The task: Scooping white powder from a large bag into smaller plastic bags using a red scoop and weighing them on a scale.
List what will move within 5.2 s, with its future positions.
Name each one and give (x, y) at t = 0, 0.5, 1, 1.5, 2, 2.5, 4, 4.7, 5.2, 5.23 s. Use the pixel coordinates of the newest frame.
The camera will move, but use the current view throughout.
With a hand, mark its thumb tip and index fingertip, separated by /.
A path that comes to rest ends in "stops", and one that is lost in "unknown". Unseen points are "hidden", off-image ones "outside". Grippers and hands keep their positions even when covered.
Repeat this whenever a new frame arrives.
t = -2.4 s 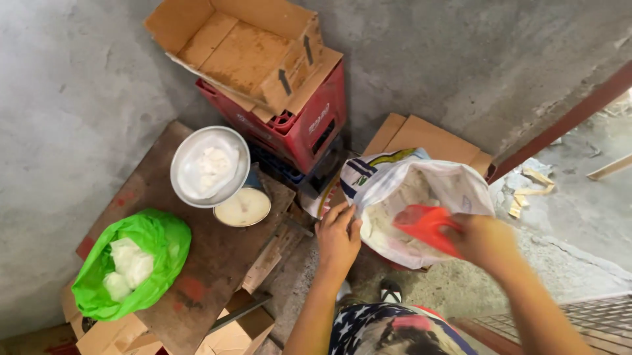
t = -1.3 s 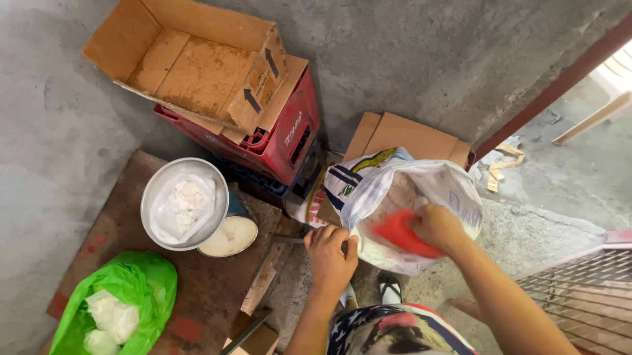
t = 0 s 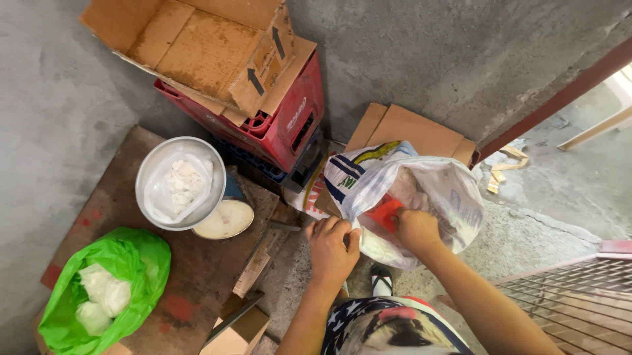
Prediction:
red plastic scoop: (387, 213) (416, 227) (407, 222) (260, 222) (165, 213) (167, 231) (404, 181) (411, 204) (390, 212) (386, 214)
left hand: (359, 231)/(350, 235) (358, 232)/(349, 239) (325, 249)/(319, 250) (197, 264)/(170, 252) (168, 235)/(148, 215) (154, 247)/(127, 226) (359, 206)/(359, 201) (357, 223)/(348, 206) (357, 229)/(349, 211) (357, 229)/(349, 211)
right hand: (393, 220)/(402, 220) (435, 234)/(441, 222) (443, 235)/(443, 213) (286, 223)/(291, 202) (182, 212)/(191, 205) (182, 240)/(188, 220) (413, 199)/(410, 192) (426, 212)/(426, 212) (401, 213)/(406, 209) (399, 216)/(404, 211)

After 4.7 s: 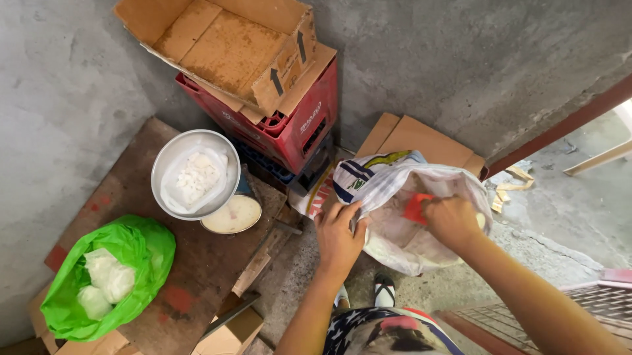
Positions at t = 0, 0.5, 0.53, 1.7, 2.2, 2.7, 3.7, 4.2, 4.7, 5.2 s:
red plastic scoop: (419, 208) (397, 214) (393, 216) (401, 218) (399, 228) (393, 221) (395, 237) (195, 230) (162, 217) (284, 233)
left hand: (367, 220)/(360, 202) (367, 226)/(361, 207) (367, 225)/(361, 207) (364, 225)/(362, 209) (367, 224)/(364, 209) (366, 226)/(363, 211) (311, 237)/(305, 223) (182, 237)/(159, 219) (179, 228)/(167, 208) (242, 258)/(235, 241)
right hand: (434, 217)/(434, 217) (410, 215)/(415, 211) (408, 218)/(413, 213) (408, 224)/(417, 224) (407, 232)/(417, 234) (401, 226)/(407, 225) (430, 240)/(428, 219) (235, 219)/(245, 204) (197, 214)/(213, 203) (318, 234)/(332, 218)

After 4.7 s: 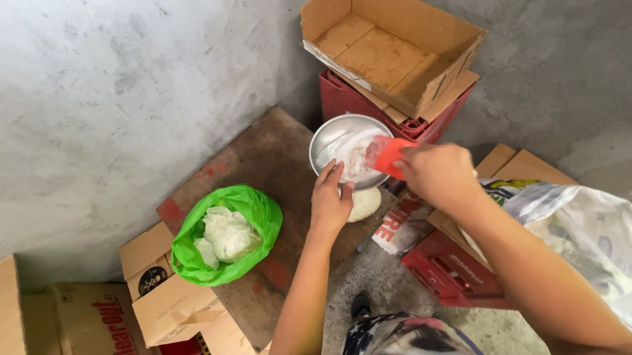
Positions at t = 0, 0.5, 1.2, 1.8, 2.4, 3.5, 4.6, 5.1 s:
red plastic scoop: (389, 157) (493, 196) (591, 250) (609, 262) (609, 262) hidden hidden hidden
small plastic bag of white powder: (349, 155) (349, 155) (349, 155) (349, 155) (365, 165) (356, 126) (363, 173) (365, 175)
left hand: (349, 183)/(341, 163) (435, 215)/(433, 197) (530, 249)/(522, 221) (455, 235)/(449, 212) (347, 181)/(343, 169) (366, 122)/(317, 94) (361, 148)/(356, 155) (359, 154)/(361, 157)
right hand: (396, 167)/(410, 161) (522, 205)/(533, 195) (607, 258)/(616, 254) (528, 222)/(529, 207) (397, 148)/(376, 146) (343, 102)/(337, 100) (382, 141)/(377, 139) (379, 153)/(389, 148)

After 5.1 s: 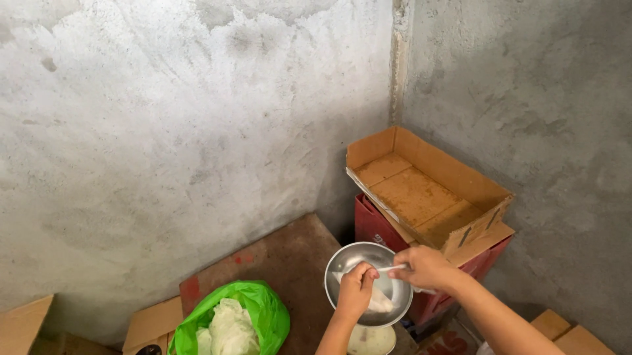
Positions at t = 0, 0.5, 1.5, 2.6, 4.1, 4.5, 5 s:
small plastic bag of white powder: (377, 292) (383, 286) (380, 292) (376, 288) (374, 276) (369, 273) (371, 268)
left hand: (373, 270)/(374, 274) (379, 276)/(380, 278) (378, 266)/(377, 264) (360, 263)/(366, 256) (370, 269)/(370, 274) (365, 262)/(362, 269) (363, 272)/(361, 272)
right hand: (390, 275)/(402, 273) (383, 266)/(370, 256) (400, 288)/(385, 282) (376, 255)/(367, 251) (376, 276)/(381, 276) (371, 271)/(374, 272) (377, 257)/(377, 257)

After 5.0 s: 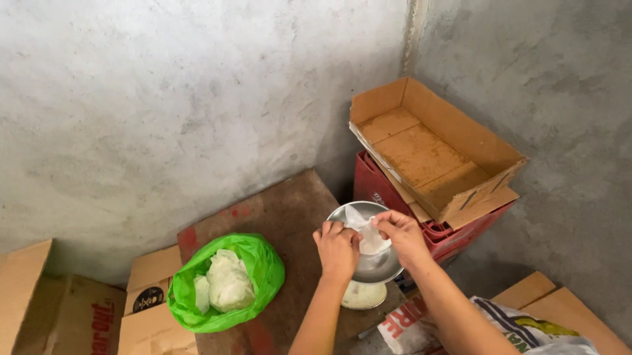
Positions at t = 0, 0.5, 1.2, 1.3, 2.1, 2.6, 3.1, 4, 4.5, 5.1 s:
small plastic bag of white powder: (368, 235) (360, 243) (300, 285) (260, 333) outside outside outside outside hidden hidden
left hand: (359, 237)/(357, 236) (352, 255)/(347, 241) (275, 308)/(268, 309) outside outside outside outside outside outside outside
right hand: (375, 223)/(375, 222) (378, 254)/(373, 238) (323, 260)/(323, 255) (285, 298)/(283, 291) outside outside outside outside outside outside

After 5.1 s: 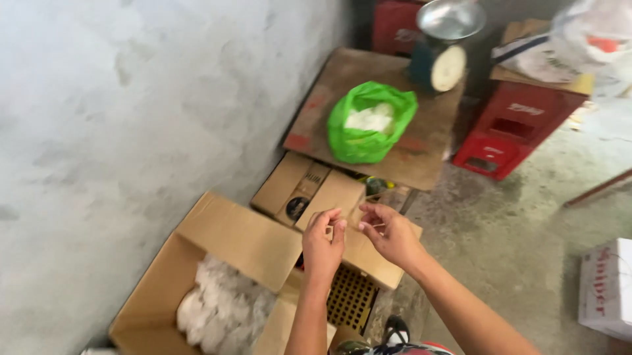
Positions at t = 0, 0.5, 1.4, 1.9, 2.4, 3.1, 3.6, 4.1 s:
empty clear plastic bag: hidden hidden (351, 149) (361, 155) (372, 127) (477, 158) (518, 185) (557, 167)
left hand: (343, 223)/(338, 210) (369, 160)/(367, 152) (355, 167)/(362, 160) (353, 152)/(358, 152) (367, 125)/(364, 122) (455, 145)/(453, 147) (496, 170)/(497, 168) (524, 165)/(520, 161)
right hand: (361, 224)/(362, 207) (387, 177)/(391, 165) (379, 164)/(371, 146) (371, 161)/(364, 158) (383, 148)/(384, 135) (511, 172)/(505, 168) (533, 186)/(527, 189) (604, 161)/(600, 154)

